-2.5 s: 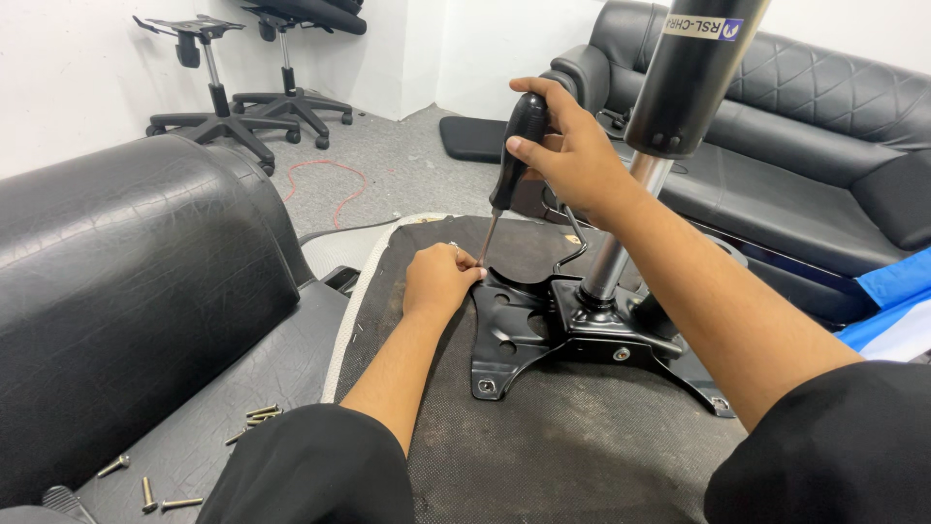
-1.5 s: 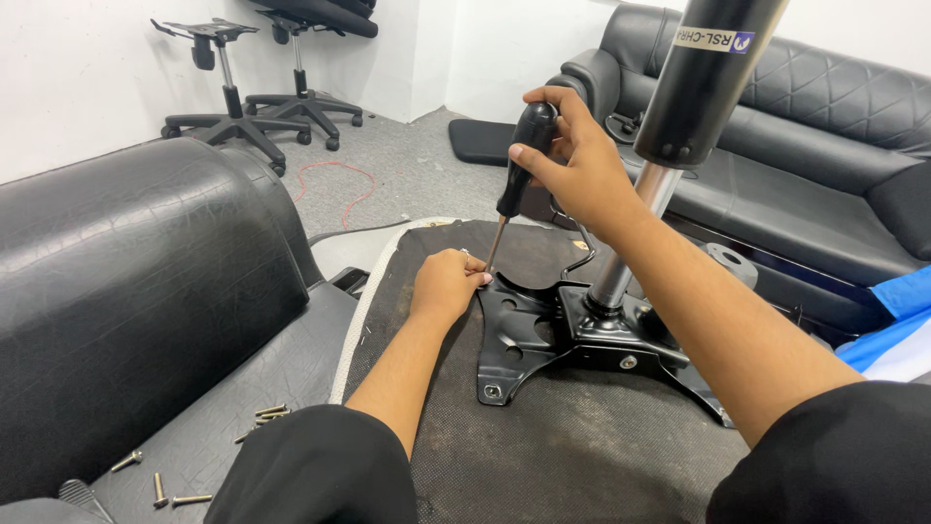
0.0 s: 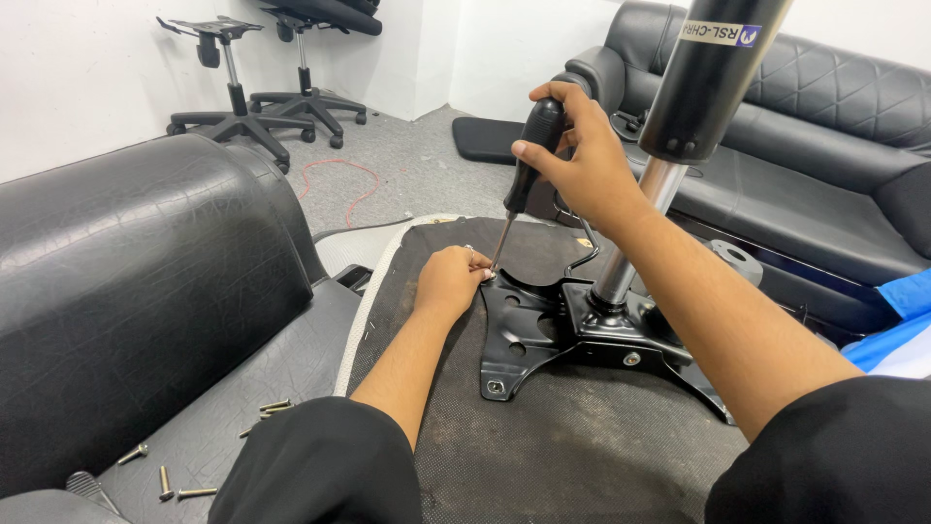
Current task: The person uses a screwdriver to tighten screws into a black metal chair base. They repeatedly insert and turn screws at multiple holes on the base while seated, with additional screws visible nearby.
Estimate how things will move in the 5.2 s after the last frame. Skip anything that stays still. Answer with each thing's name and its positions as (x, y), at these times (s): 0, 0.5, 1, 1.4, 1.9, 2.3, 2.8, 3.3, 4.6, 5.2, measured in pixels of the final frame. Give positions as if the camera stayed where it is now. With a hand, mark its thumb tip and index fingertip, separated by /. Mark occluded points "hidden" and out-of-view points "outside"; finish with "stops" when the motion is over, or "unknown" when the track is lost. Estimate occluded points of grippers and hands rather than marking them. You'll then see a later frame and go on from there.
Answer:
right hand: (515, 153)/(532, 96) (522, 152)/(522, 91) (532, 147)/(532, 98) (521, 155)/(527, 96) (530, 153)/(532, 93) (519, 158)/(535, 98) (525, 158)/(537, 86) (525, 155)/(543, 91) (527, 150)/(551, 86) (519, 150)/(533, 91)

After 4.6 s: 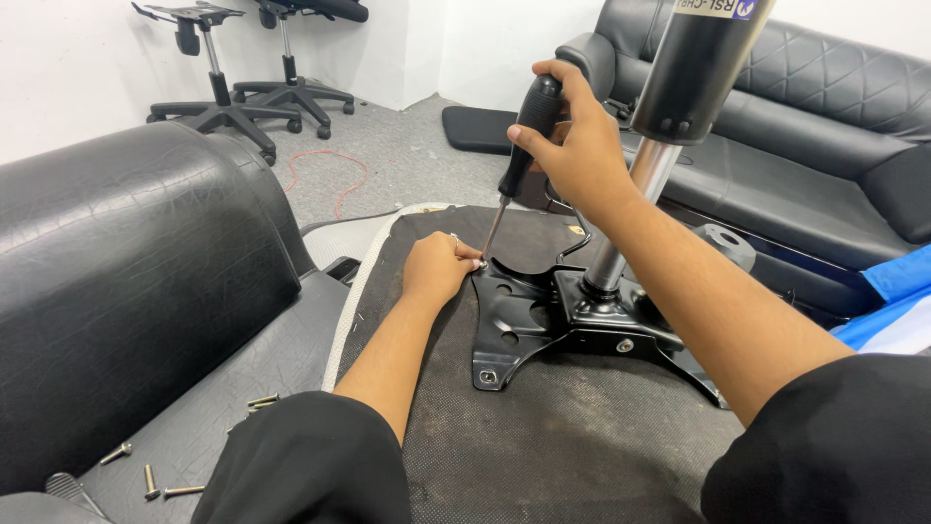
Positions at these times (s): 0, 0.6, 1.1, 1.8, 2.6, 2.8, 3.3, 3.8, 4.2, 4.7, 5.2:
right hand: (513, 136)/(537, 69) (505, 136)/(519, 75) (501, 126)/(502, 65) (512, 118)/(516, 68) (508, 126)/(511, 75) (512, 119)/(506, 72) (517, 116)/(518, 58) (519, 113)/(520, 78) (505, 122)/(509, 79) (519, 117)/(513, 76) (518, 126)/(526, 58)

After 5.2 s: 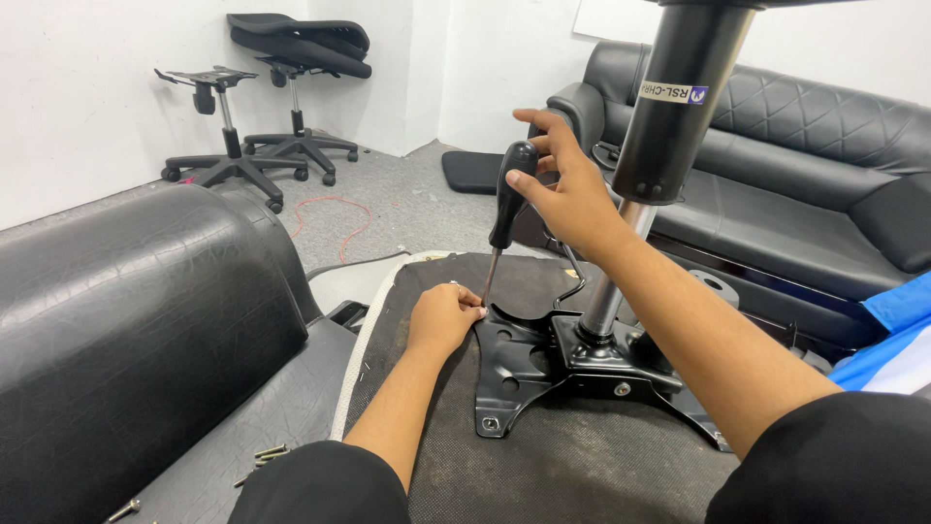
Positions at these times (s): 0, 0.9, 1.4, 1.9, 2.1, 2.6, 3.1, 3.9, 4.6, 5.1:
right hand: (513, 183)/(518, 122) (500, 188)/(507, 146) (503, 192)/(508, 147) (504, 188)/(512, 152) (512, 187)/(521, 140) (511, 177)/(522, 129) (511, 180)/(521, 130) (514, 175)/(510, 140) stops

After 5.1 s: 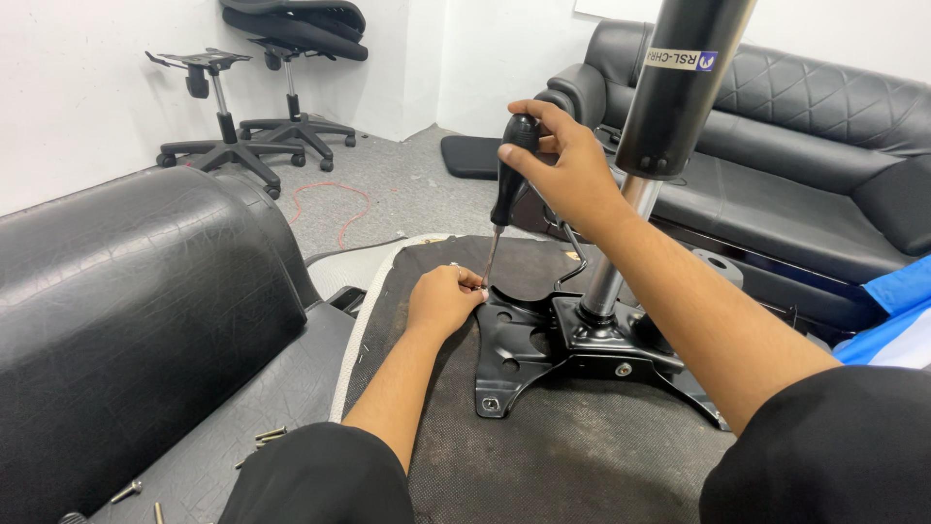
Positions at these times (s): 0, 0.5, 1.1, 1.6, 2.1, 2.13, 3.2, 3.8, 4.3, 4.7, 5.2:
right hand: (505, 156)/(510, 113) (506, 157)/(508, 114) (506, 169)/(526, 139) (511, 160)/(527, 120) (516, 158)/(517, 115) (512, 161)/(519, 116) (515, 164)/(518, 115) (514, 172)/(518, 120) (504, 175)/(517, 121) (503, 173)/(509, 123) (504, 177)/(511, 129)

